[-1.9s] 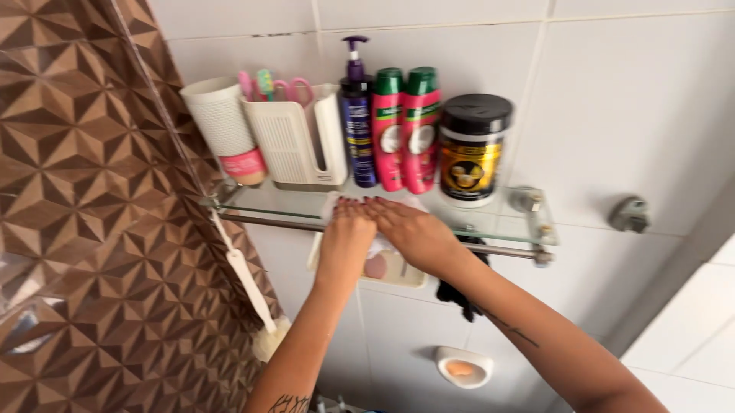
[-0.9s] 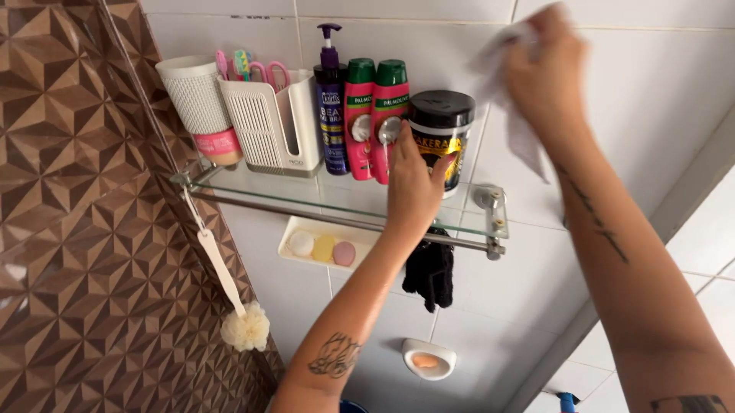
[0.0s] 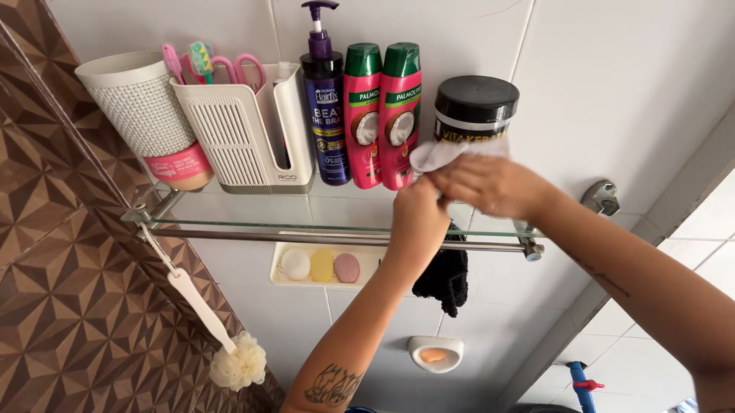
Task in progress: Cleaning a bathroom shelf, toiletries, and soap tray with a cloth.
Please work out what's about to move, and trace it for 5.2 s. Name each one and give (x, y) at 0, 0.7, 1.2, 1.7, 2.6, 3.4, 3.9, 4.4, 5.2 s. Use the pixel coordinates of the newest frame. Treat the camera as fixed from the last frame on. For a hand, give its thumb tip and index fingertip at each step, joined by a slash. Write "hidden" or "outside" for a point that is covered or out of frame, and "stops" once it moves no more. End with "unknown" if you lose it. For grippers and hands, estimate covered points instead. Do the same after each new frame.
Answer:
white cloth: (459, 155) (487, 210) (469, 205) (552, 163) (553, 14) (533, 193) (534, 257) (376, 266) (378, 264)
left hand: (450, 190)/(437, 179) (423, 199)/(418, 180) (513, 90)/(471, 38) (531, 147)/(503, 94) (526, 91)/(509, 50) (530, 210)/(524, 184) (513, 250)/(519, 217) (350, 224)/(355, 216) (342, 240)/(351, 228)
right hand: (464, 187)/(433, 167) (472, 206)/(462, 203) (510, 116)/(528, 101) (568, 131)/(581, 111) (517, 53)/outside (536, 180)/(510, 154) (524, 240)/(507, 222) (379, 247)/(374, 220) (436, 208)/(481, 181)

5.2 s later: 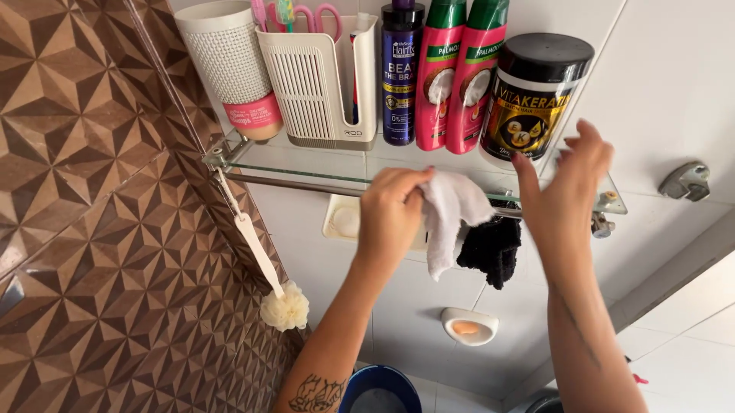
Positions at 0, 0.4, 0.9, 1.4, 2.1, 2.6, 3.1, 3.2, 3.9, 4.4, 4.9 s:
white cloth: (450, 212) (465, 306) (401, 306) (415, 330) (392, 322) (391, 328) (357, 276) (351, 269) (337, 240) stops
pink oval soap bar: (399, 229) (399, 229) (399, 229) (399, 229) (399, 229) (399, 229) (399, 233) (399, 231) (408, 223) (381, 220) (378, 228)
left hand: (415, 186)/(426, 173) (428, 270)/(433, 260) (393, 294)/(390, 283) (396, 315)/(397, 304) (357, 301)/(383, 318) (385, 311)/(390, 299) (374, 282)/(369, 269) (369, 272)/(363, 259) (356, 234)/(354, 237) (350, 240)/(353, 240) (347, 246)/(348, 237)
right hand: (515, 163)/(572, 135) (465, 282)/(465, 272) (413, 290)/(413, 283) (416, 328)/(416, 309) (411, 299)/(408, 294) (394, 294)/(382, 274) (408, 242)/(407, 228) (395, 240)/(403, 219) (400, 229)/(403, 212) (362, 213)/(367, 212) (365, 205)/(357, 209)

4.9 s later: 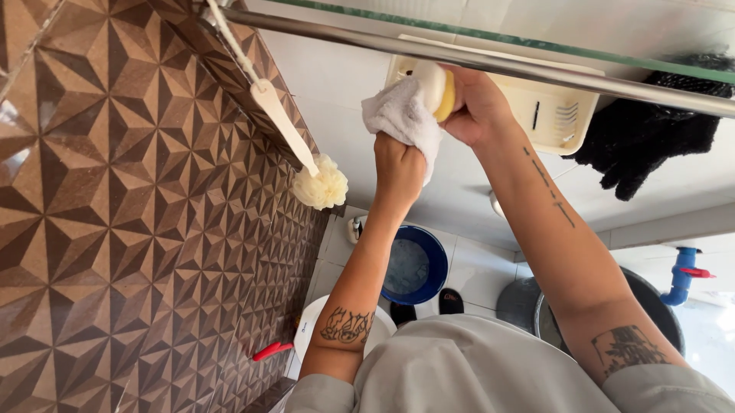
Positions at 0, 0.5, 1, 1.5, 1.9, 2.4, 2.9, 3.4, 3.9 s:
white cloth: (402, 119) (499, 192) outside outside outside outside outside outside outside
pink oval soap bar: (458, 99) (579, 194) hidden hidden hidden hidden outside outside outside
yellow oval soap bar: (446, 96) (560, 191) outside outside outside outside outside outside outside
white oval soap bar: (428, 85) (558, 162) outside outside outside outside outside outside outside
left hand: (422, 136)/(422, 119) (521, 195)/(523, 162) outside outside outside outside outside outside outside
right hand: (446, 62)/(430, 68) (604, 153)/(547, 140) outside outside outside outside outside outside outside

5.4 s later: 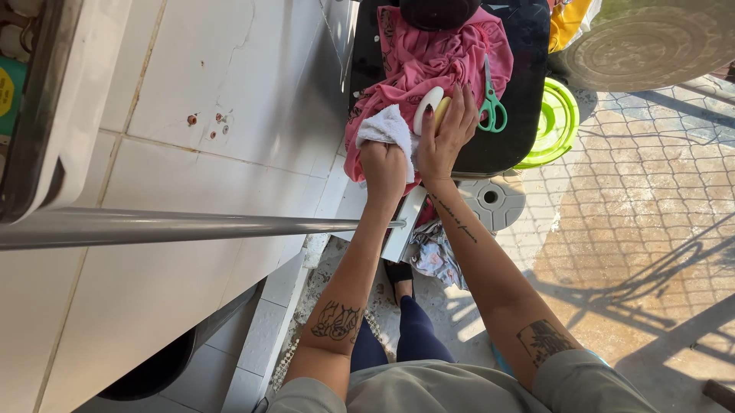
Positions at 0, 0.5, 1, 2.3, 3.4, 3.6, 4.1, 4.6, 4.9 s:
white cloth: (386, 132) (393, 142) (395, 202) outside (53, 343) (100, 328) (100, 321) (2, 320) outside
pink oval soap bar: hidden (452, 121) (439, 144) hidden hidden hidden hidden hidden hidden
yellow oval soap bar: (441, 112) (439, 122) (425, 146) hidden hidden hidden hidden hidden hidden
white oval soap bar: (427, 110) (430, 113) (417, 135) hidden hidden hidden hidden hidden hidden
black water dipper: hidden hidden hidden (200, 271) (200, 271) (202, 270) (195, 264) (123, 288) outside
left hand: (396, 132)/(398, 121) (405, 154)/(402, 136) (398, 215)/(405, 197) outside (46, 336)/(57, 337) (93, 322)/(105, 324) (92, 312)/(115, 308) outside/(18, 307) outside
right hand: (425, 110)/(455, 84) (467, 125)/(479, 100) (422, 212)/(421, 180) outside (174, 317)/(188, 308) (211, 292)/(237, 285) (198, 290)/(206, 281) (146, 311)/(143, 326) (12, 347)/(9, 361)

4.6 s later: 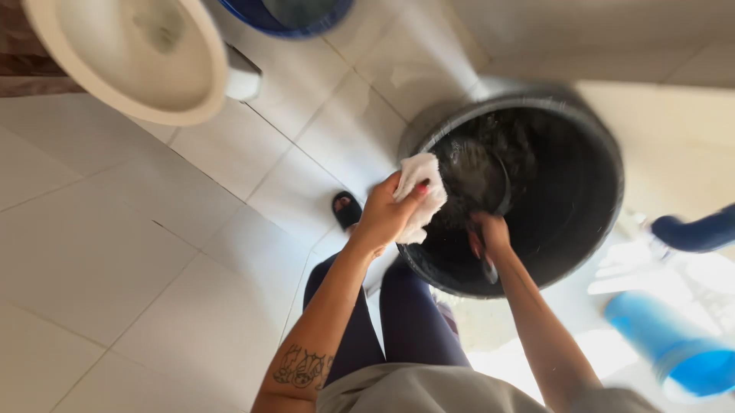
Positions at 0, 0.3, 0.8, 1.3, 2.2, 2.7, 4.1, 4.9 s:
white cloth: (420, 195) (375, 151) (294, 102) (301, 94) (347, 159) (274, 123) hidden hidden
black water dipper: (473, 178) (494, 210) (362, 14) (354, 10) (419, 163) (419, 163) hidden hidden
left hand: (428, 191)/(430, 180) (386, 141)/(376, 171) (318, 121)/(315, 87) (317, 108)/(317, 98) (323, 123)/(335, 122) (271, 99)/(289, 96) unknown
right hand: (476, 213)/(474, 232) (492, 258)/(486, 276) (352, 102)/(352, 107) (339, 70)/(343, 70) (346, 123)/(337, 111) (238, 119)/(240, 107) unknown

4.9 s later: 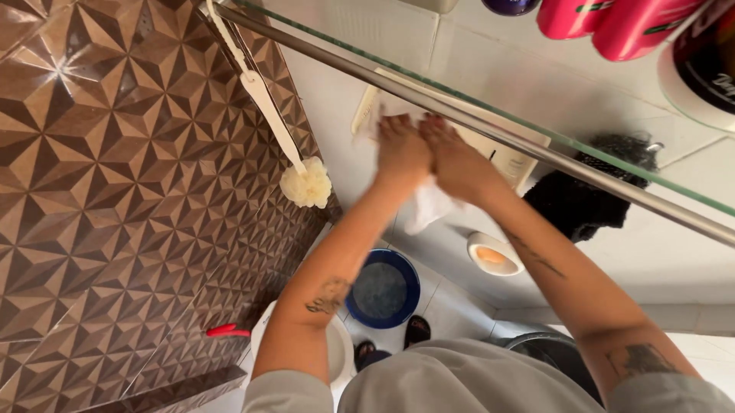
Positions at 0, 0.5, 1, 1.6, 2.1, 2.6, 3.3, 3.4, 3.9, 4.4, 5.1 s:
white cloth: (423, 197) (369, 161) (355, 108) (420, 162) (415, 167) (403, 154) (411, 136) (423, 142) (407, 116) (388, 107) (404, 155)
left hand: (424, 147)/(420, 119) (359, 111)/(360, 88) (343, 83)/(364, 78) (366, 94)/(375, 87) (368, 93)/(372, 88) (369, 92)/(375, 90) (371, 96)/(379, 84) (370, 95)/(376, 83) (373, 98)/(381, 83) (368, 107)/(380, 100) (362, 101)/(378, 91)
right hand: (444, 165)/(431, 128) (359, 119)/(368, 103) (341, 117)/(365, 72) (443, 125)/(451, 103) (399, 118)/(400, 112) (390, 110)/(387, 101) (397, 122)/(390, 85) (416, 132)/(404, 92) (399, 121)/(390, 103) (376, 112)/(380, 89) (382, 129)/(371, 120)

